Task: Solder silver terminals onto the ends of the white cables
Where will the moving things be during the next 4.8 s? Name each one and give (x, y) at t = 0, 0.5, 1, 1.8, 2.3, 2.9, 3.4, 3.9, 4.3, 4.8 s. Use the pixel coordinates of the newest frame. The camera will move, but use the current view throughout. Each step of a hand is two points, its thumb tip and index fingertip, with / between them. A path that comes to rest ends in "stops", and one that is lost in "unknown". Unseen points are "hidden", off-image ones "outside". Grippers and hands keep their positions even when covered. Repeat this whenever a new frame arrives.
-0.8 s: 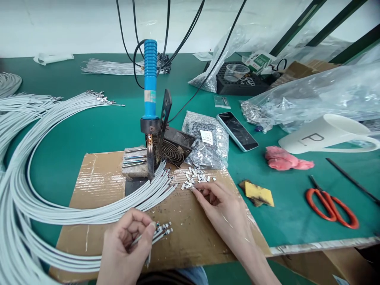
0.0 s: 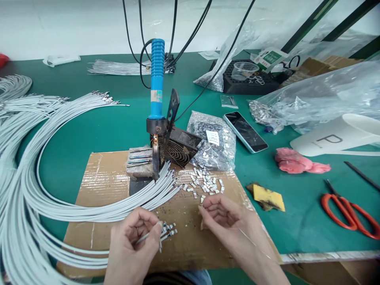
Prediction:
thin solder wire: (252, 242) (217, 240) (213, 250) (212, 255) (223, 246) (215, 254) (212, 256) (212, 255) stops
small silver terminal: (201, 206) (173, 225) (166, 228) (168, 228) (180, 224) (171, 234) (170, 234) hidden hidden hidden
left hand: (167, 224)/(159, 231) (166, 224)/(158, 235) (165, 226)/(157, 237) (169, 225)/(157, 235) (164, 225)/(159, 234) (157, 222)/(157, 235) (158, 223)/(157, 237) (162, 224)/(158, 238) stops
right hand: (198, 206)/(199, 210) (174, 220)/(176, 224) (168, 230)/(166, 236) (172, 231)/(167, 231) (178, 218)/(182, 224) (170, 230)/(167, 232) (171, 230)/(168, 234) (179, 234)/(172, 236) (179, 237)/(173, 235) (171, 234)/(169, 239)

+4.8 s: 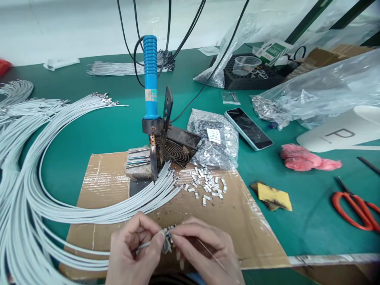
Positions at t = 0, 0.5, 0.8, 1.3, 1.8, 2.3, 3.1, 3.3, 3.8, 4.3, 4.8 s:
thin solder wire: (213, 256) (214, 255) (215, 254) (214, 254) (214, 254) (217, 252) (220, 249) (216, 249) (214, 247) (212, 245) (188, 217)
small silver terminal: hidden hidden hidden hidden hidden hidden (174, 229) (172, 230) (171, 229) (171, 226) (168, 208)
left hand: (163, 228)/(159, 242) (163, 228)/(159, 243) (164, 230)/(159, 243) (167, 231)/(161, 242) (171, 234)/(161, 241) (171, 231)/(160, 239) (167, 231)/(161, 241) (166, 230)/(163, 240) (167, 229)/(163, 241) (167, 225)/(165, 236) (162, 211)/(159, 221)
right hand: (172, 236)/(169, 242) (170, 237)/(168, 243) (171, 236)/(169, 242) (171, 235)/(170, 240) (172, 236)/(169, 242) (176, 240)/(168, 235) (175, 223)/(176, 232) (173, 226)/(174, 236) (172, 223)/(172, 236) (176, 218)/(171, 226) (193, 208)/(192, 228)

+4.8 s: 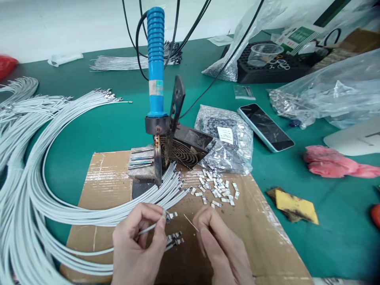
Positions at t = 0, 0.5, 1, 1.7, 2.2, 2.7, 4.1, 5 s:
white cable: (77, 253) (81, 242) (82, 240) (80, 237) (79, 235) (78, 236) (77, 236) (76, 238)
thin solder wire: (195, 227) (198, 230) (197, 226) (202, 223) (201, 222) stops
small silver terminal: (173, 215) (165, 196) (164, 193) (163, 190) stops
left hand: (165, 218)/(162, 230) (161, 199)/(159, 209) (156, 196)/(157, 206) (157, 191)/(156, 199) (156, 189)/(154, 195) stops
right hand: (200, 217)/(199, 239) (178, 210)/(180, 224) (176, 205)/(178, 219) (175, 197)/(177, 213) (173, 196)/(175, 212) (174, 195)/(175, 211) (172, 195)/(172, 210) (171, 197)/(170, 209)

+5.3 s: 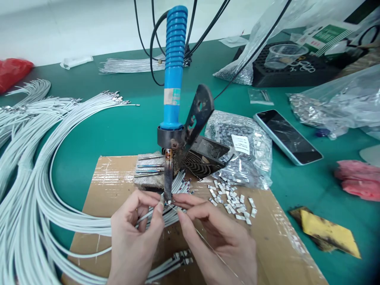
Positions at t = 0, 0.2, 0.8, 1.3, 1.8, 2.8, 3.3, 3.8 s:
thin solder wire: (213, 249) (212, 249) (212, 251) (211, 251) (209, 252) (208, 249) (207, 250) (205, 251)
right hand: (180, 213)/(180, 227) (179, 214)/(178, 226) (179, 213)/(178, 226) (179, 213)/(178, 225) (179, 213)/(177, 227) (179, 212)/(176, 221) stops

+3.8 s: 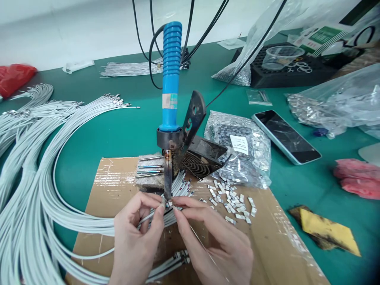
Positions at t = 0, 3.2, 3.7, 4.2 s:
thin solder wire: (205, 249) (328, 273) outside (280, 282)
right hand: (178, 213)/(175, 222) (317, 226)/(258, 227) (255, 224)/(239, 224) (224, 228)/(228, 234)

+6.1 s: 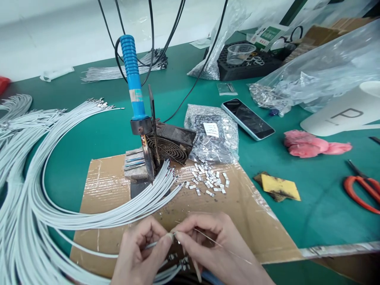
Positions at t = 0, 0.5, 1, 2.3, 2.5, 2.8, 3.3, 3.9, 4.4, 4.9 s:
white cable: (88, 251) (89, 248) (86, 250) (86, 252) (87, 250) (88, 249) (93, 243) (91, 245) stops
thin solder wire: (217, 244) (212, 242) (212, 249) (222, 245) (215, 243) (210, 248) (214, 248) (219, 247) (218, 245) (217, 243)
small silver terminal: (175, 235) (174, 232) (174, 231) (181, 227) (172, 231) (171, 227) (174, 228) (178, 230) (180, 229) (182, 228)
left hand: (173, 231)/(165, 251) (170, 223)/(164, 245) (170, 220)/(162, 229) (168, 223)/(164, 228) (170, 224)/(165, 228) (173, 222)/(165, 229) (180, 223)/(167, 232) (178, 221)/(166, 231) (178, 220)/(165, 228) (174, 223)/(166, 230)
right hand: (167, 238)/(173, 246) (168, 226)/(171, 239) (175, 230)/(163, 227) (181, 222)/(172, 222) (170, 225)/(165, 229) (174, 226)/(166, 232) (190, 237)/(175, 230) (177, 228)/(171, 231) (191, 236)/(179, 226) (185, 227)/(174, 222)

